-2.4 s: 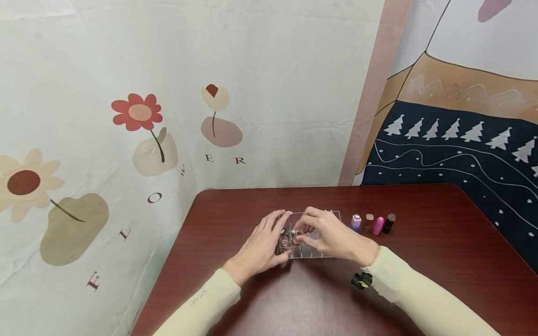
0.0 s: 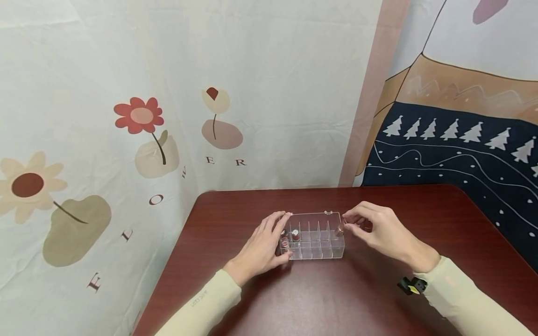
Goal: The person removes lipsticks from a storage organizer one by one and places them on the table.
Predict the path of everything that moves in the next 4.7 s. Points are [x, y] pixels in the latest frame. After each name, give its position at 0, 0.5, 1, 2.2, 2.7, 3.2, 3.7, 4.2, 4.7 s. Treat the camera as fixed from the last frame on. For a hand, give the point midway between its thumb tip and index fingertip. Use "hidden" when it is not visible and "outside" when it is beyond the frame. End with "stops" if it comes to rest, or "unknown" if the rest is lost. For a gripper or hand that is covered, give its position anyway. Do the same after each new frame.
rose-gold lipstick with clear cap: [340, 229] [350, 227] [355, 227] [357, 237] stops
right hand: [340, 224] [347, 221] [350, 226] [351, 232] [351, 233] [350, 234] [350, 234] [351, 231] [346, 228]

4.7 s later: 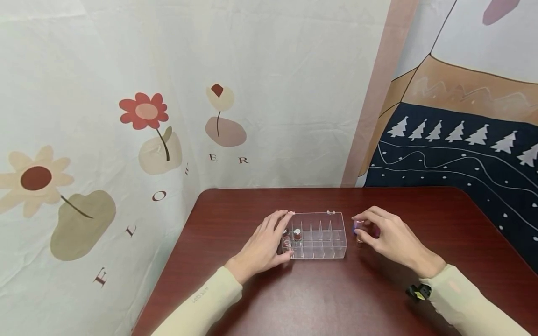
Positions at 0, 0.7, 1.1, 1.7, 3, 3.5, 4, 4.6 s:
right hand: [349, 228] [330, 225] [318, 223] [304, 226] [292, 234] stops

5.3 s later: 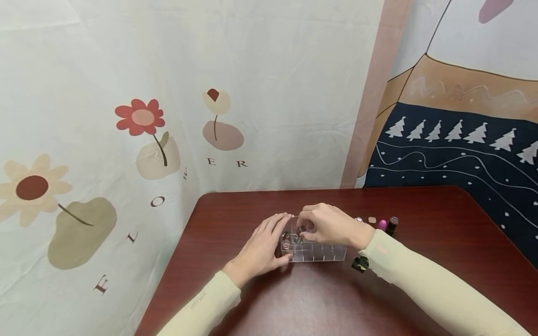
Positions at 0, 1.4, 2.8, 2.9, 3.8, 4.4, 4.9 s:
clear lipstick with silver top: [299, 234] [312, 228] [340, 219] [341, 219] [361, 220] [371, 221] [375, 223]
right hand: [294, 233] [308, 226] [338, 218] [339, 218] [359, 216] [370, 217] [375, 220]

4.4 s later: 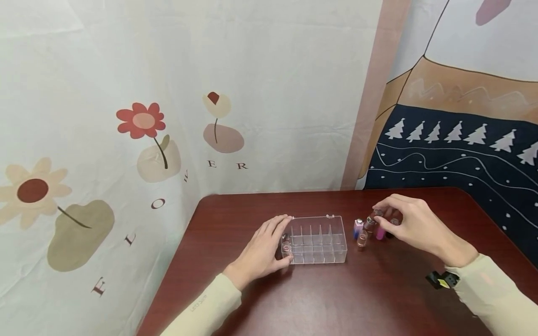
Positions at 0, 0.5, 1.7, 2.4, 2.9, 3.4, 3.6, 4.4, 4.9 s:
clear lipstick with silver top: [372, 222] [376, 224] [376, 233] [375, 237] [374, 239] [373, 239] [373, 239] [373, 240] [375, 235]
right hand: [370, 218] [375, 221] [373, 230] [372, 234] [371, 236] [369, 237] [369, 236] [368, 232] [352, 233]

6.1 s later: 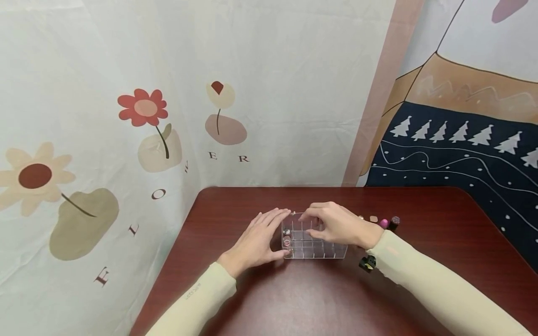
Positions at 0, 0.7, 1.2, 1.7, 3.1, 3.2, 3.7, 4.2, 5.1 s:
dark lipstick with clear and silver case: [287, 233] [287, 233] [287, 233] [289, 234] [289, 232] [290, 231] [294, 228] [305, 226] [332, 220]
right hand: [297, 229] [285, 234] [282, 235] [283, 236] [281, 230] [281, 229] [286, 226] [297, 224] [327, 218]

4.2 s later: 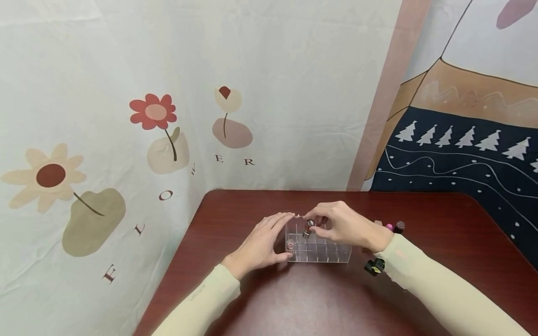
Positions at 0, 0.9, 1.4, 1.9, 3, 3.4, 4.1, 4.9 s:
dark lipstick with clear and silver case: [308, 229] [336, 223] [356, 222] [370, 221] [387, 222] [391, 224] [398, 229] [395, 236]
right hand: [301, 226] [330, 221] [352, 220] [367, 219] [383, 220] [388, 220] [394, 225] [391, 232]

